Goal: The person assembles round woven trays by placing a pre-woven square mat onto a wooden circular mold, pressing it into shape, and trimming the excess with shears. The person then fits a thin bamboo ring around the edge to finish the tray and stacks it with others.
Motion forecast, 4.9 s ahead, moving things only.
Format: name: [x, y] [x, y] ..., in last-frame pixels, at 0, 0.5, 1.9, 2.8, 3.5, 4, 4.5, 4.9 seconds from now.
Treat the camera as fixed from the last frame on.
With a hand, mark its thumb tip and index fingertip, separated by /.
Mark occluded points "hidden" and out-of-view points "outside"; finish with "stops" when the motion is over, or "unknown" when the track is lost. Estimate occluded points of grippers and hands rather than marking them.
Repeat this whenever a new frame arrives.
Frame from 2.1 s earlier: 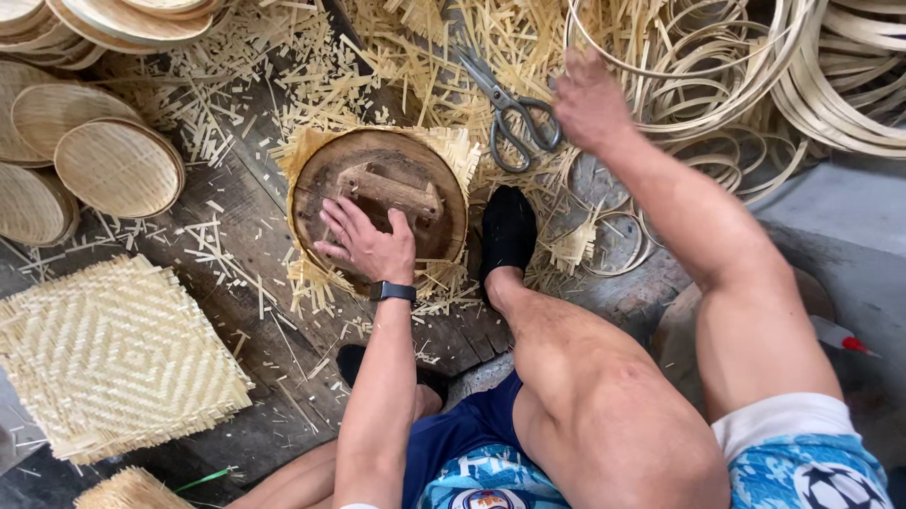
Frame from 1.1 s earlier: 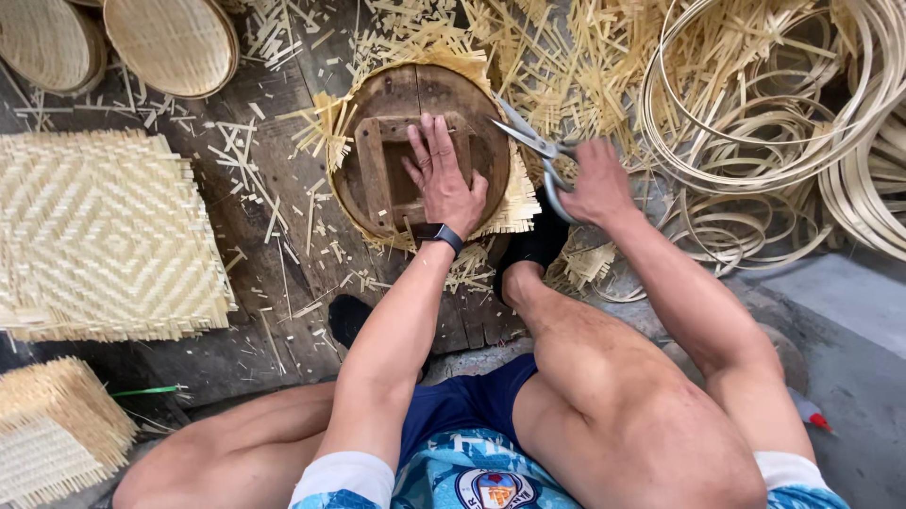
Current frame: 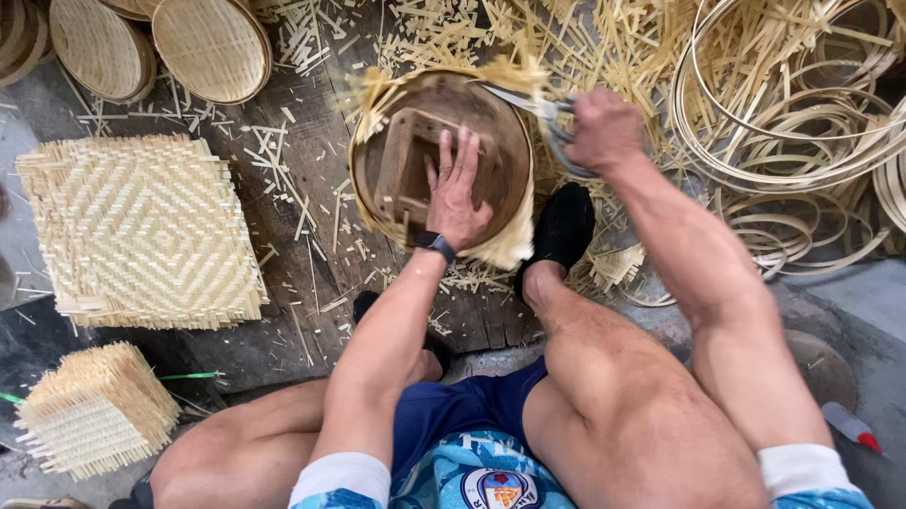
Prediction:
large metal shears: [546, 110] [559, 108] [541, 106] [534, 108] [528, 107] [545, 108] [554, 123] [569, 128]
left hand: [483, 199]/[475, 129] [457, 222]/[486, 162] [473, 228]/[464, 164] [486, 182]/[424, 141] [485, 226]/[483, 150] [489, 203]/[452, 147] [508, 200]/[465, 152] [503, 211]/[472, 155]
right hand: [561, 120]/[578, 110] [577, 117]/[594, 108] [565, 120]/[585, 104] [559, 119]/[575, 107] [558, 106]/[573, 92] [581, 115]/[594, 118] [563, 128]/[592, 119] [568, 126]/[598, 124]

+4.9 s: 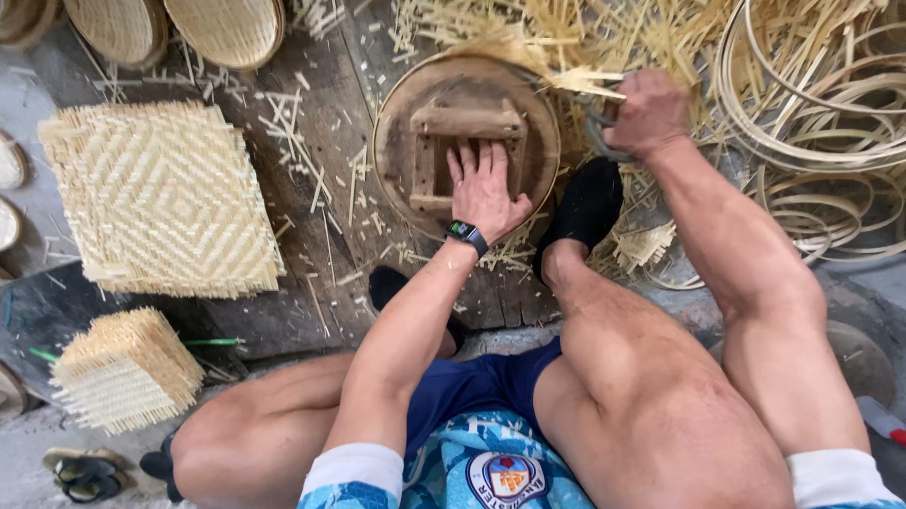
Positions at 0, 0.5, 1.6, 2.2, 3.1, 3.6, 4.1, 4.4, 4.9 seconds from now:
large metal shears: [595, 110] [588, 100] [649, 44] [643, 36] stops
round wooden mold: [466, 148] [468, 149] [483, 146] [483, 146] [483, 146] [467, 129] [392, 197] [524, 209] [516, 196]
round woven bamboo tray: [466, 148] [469, 149] [473, 164] [477, 158] [476, 126] [472, 125] [442, 112] [423, 45] hidden
left hand: [521, 197]/[490, 138] [507, 217]/[499, 150] [481, 73]/[465, 84] [513, 75]/[496, 73] [411, 210]/[404, 197] [457, 213]/[453, 211] [434, 215]/[398, 168] [350, 84]/[349, 49] [328, 67]/[285, 34]
right hand: [594, 107]/[625, 106] [602, 101]/[634, 96] [622, 95]/[649, 69] [551, 147]/[560, 144] [563, 136]/[576, 110] [556, 141]/[559, 142] [471, 150]/[459, 137] [655, 174]/[603, 118] [633, 138]/[580, 115]

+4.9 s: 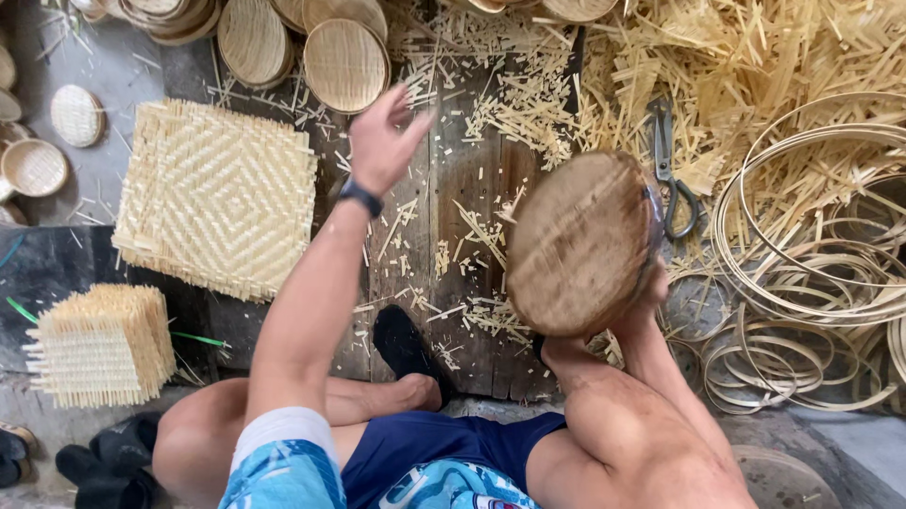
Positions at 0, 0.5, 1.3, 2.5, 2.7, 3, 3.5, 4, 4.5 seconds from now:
round wooden mold: [582, 243] [507, 202] hidden hidden hidden hidden hidden hidden hidden
square woven bamboo mat: [217, 199] [206, 187] [501, 184] [531, 197] hidden hidden hidden hidden hidden
square woven bamboo mat: hidden hidden [211, 200] [462, 159] [496, 183] [487, 181] [492, 204] stops
thin bamboo ring: hidden hidden hidden hidden hidden hidden [862, 191] [560, 330] [577, 438]
left hand: [426, 119]/[399, 86] [296, 239]/[272, 221] [481, 314]/[495, 270] [421, 222]/[422, 234] [416, 203]/[406, 190] [412, 199]/[401, 187] [401, 163]/[372, 138] [437, 237]/[465, 245] [438, 266]/[464, 313]
right hand: [656, 242]/[612, 216] [615, 232]/[585, 218] [580, 216]/[586, 207] [501, 250]/[501, 206] [497, 253]/[497, 203] [652, 200]/[679, 180] [834, 244]/[812, 249] [556, 392]/[570, 357] [480, 311]/[487, 323]

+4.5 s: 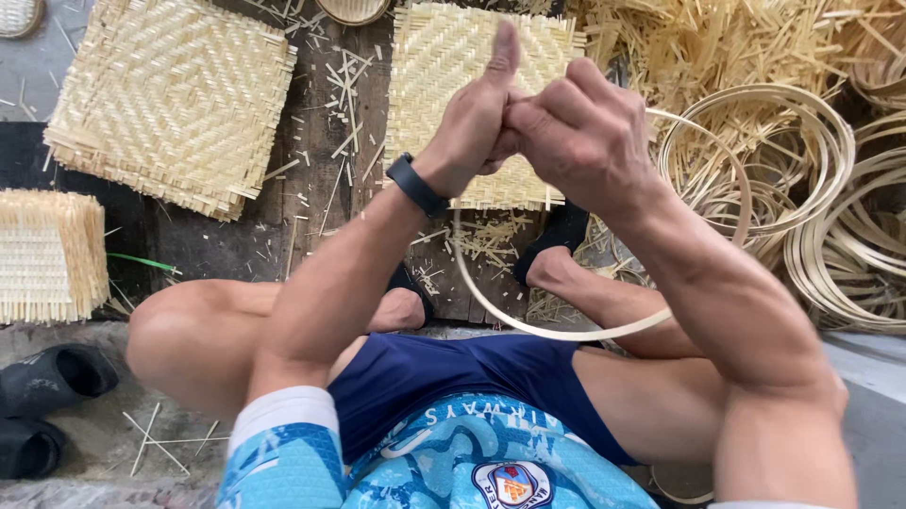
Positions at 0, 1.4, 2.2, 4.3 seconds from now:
thin bamboo ring: [602, 219] [489, 90] [458, 127] [468, 120]
left hand: [494, 43]/[493, 131] [339, 42]/[373, 46] [375, 122]/[369, 112] [461, 43]/[447, 47]
right hand: [510, 123]/[522, 124] [611, 64]/[607, 68] [538, 117]/[541, 114] [433, 199]/[430, 158]

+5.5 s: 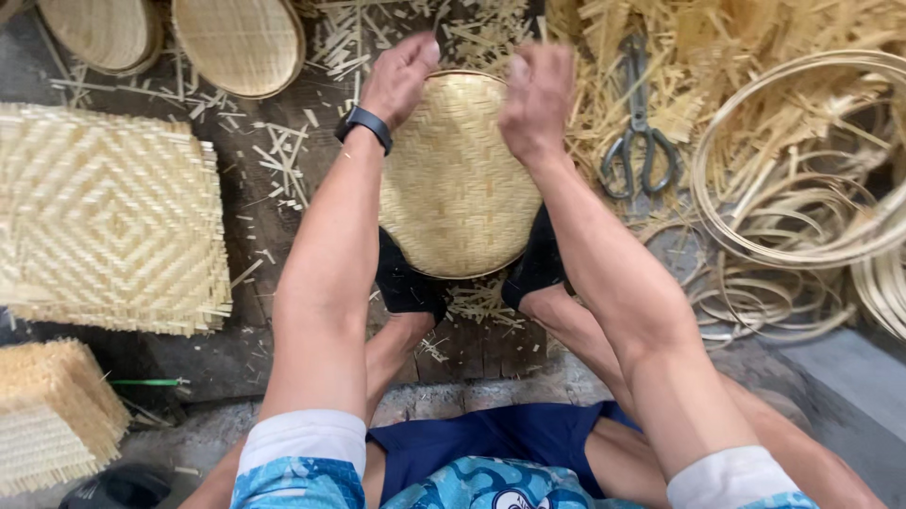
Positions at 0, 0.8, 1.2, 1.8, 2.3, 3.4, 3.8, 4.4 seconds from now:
large metal shears: [638, 124] [638, 124] [638, 124] [638, 124] [638, 124] [620, 140] [603, 211] [554, 153]
round wooden mold: hidden hidden hidden hidden [474, 190] [474, 210] [465, 196] [466, 201]
square woven bamboo mat: [453, 174] [457, 181] [454, 167] [459, 150] [474, 192] [474, 207] [465, 197] [465, 203]
thin bamboo ring: [453, 174] [457, 184] [454, 171] [461, 141] [474, 190] [474, 210] [465, 196] [466, 201]
left hand: [430, 41]/[424, 37] [349, 133]/[349, 137] [333, 178]/[329, 180] [320, 161]/[345, 145] [387, 179]/[360, 167] [526, 188]/[452, 156] [529, 208]/[475, 156] [527, 215]/[478, 157]
right hand: [511, 49]/[512, 55] [518, 132]/[535, 95] [648, 282]/[662, 256] [607, 151]/[565, 156] [569, 171]/[579, 148] [610, 192]/[631, 170] [597, 236]/[616, 225] [567, 168]/[594, 155]

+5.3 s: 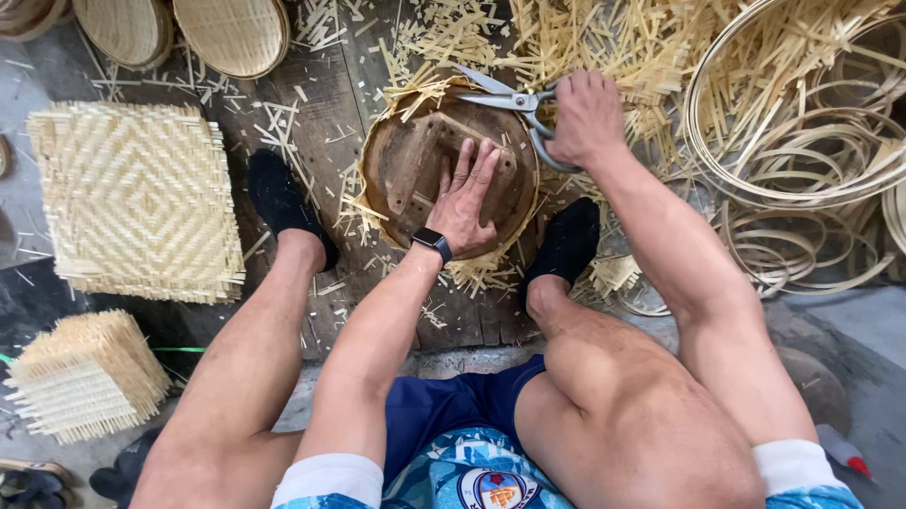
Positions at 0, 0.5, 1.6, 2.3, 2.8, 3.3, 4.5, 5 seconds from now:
large metal shears: [521, 103] [508, 112] [542, 120] [502, 121] [498, 117] [498, 110] [550, 121] [531, 118]
round wooden mold: [450, 171] [432, 179] [437, 176] [423, 184] [427, 181] [433, 182] stops
square woven bamboo mat: [449, 174] [431, 180] [436, 176] [422, 183] [425, 180] [431, 181] [439, 173] [439, 180]
thin bamboo ring: [450, 171] [432, 179] [437, 176] [423, 184] [427, 181] [433, 182] stops
left hand: [487, 227]/[492, 150] [500, 174]/[441, 150] [475, 241]/[469, 174] [478, 176]/[402, 144] [481, 208]/[433, 141] [471, 232]/[456, 154] [487, 220]/[453, 159] [469, 245]/[464, 175]
right hand: [555, 126]/[574, 106] [539, 126]/[559, 111] [576, 131]/[589, 124] [523, 146]/[550, 113] [517, 128]/[552, 111] [537, 127]/[554, 109] [598, 123]/[595, 128] [578, 131]/[581, 122]

